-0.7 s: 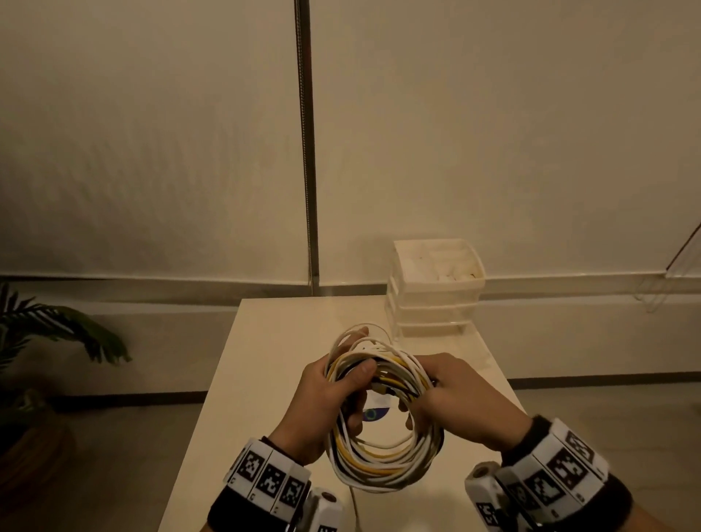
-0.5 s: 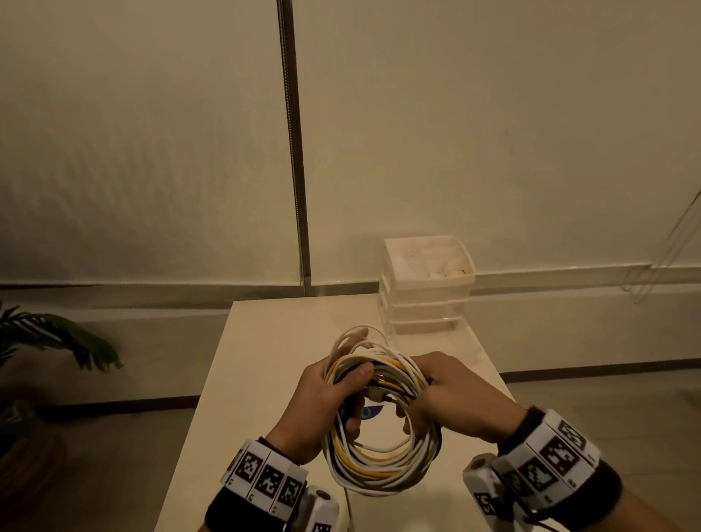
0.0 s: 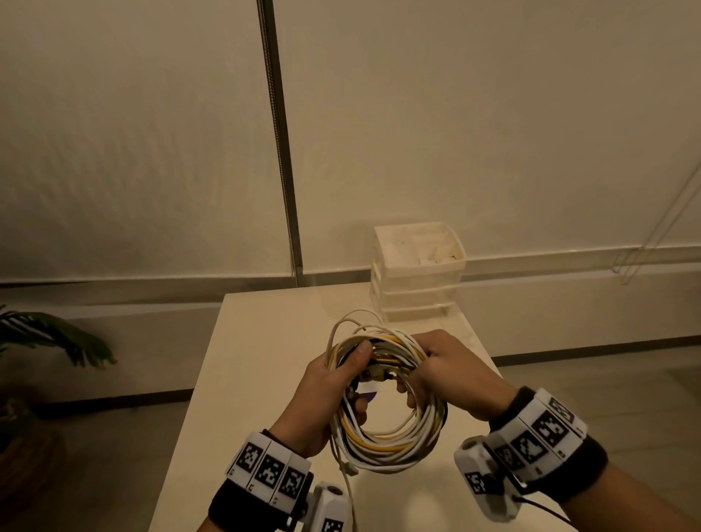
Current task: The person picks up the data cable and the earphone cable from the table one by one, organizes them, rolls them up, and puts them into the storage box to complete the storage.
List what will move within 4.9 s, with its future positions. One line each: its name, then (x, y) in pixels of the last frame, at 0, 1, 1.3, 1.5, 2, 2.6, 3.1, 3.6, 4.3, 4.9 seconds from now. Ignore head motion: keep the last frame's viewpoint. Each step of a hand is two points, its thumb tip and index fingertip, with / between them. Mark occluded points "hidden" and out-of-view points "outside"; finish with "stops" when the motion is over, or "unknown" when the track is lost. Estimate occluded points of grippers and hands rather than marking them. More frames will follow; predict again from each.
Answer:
coiled bundle of white, yellow and black cables: (387, 397) (353, 343) (350, 355) (358, 360) (390, 391) (444, 334) (426, 331) (422, 338) (421, 332) (421, 331)
left hand: (371, 344)/(380, 354) (322, 307)/(344, 326) (322, 324)/(339, 344) (329, 335)/(346, 345) (368, 366)/(380, 376) (441, 318)/(448, 335) (425, 321)/(424, 333) (420, 317)/(415, 346) (416, 319)/(413, 329) (422, 335)/(417, 339)
right hand: (416, 385)/(398, 378) (374, 471)/(347, 413) (392, 396)/(380, 404) (415, 379)/(387, 394) (409, 397)/(410, 410) (471, 324)/(467, 329) (445, 322)/(441, 326) (442, 324)/(438, 329) (434, 316)/(440, 328) (443, 330)/(450, 338)

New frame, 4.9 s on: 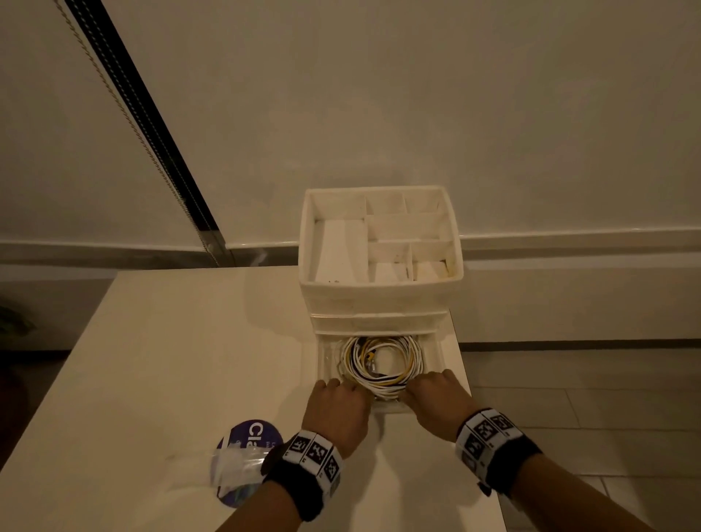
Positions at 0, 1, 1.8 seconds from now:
left hand: (364, 397)/(361, 396) (308, 396)/(299, 321) (331, 413)/(309, 318)
right hand: (404, 391)/(415, 401) (444, 393)/(440, 312) (432, 404)/(425, 311)

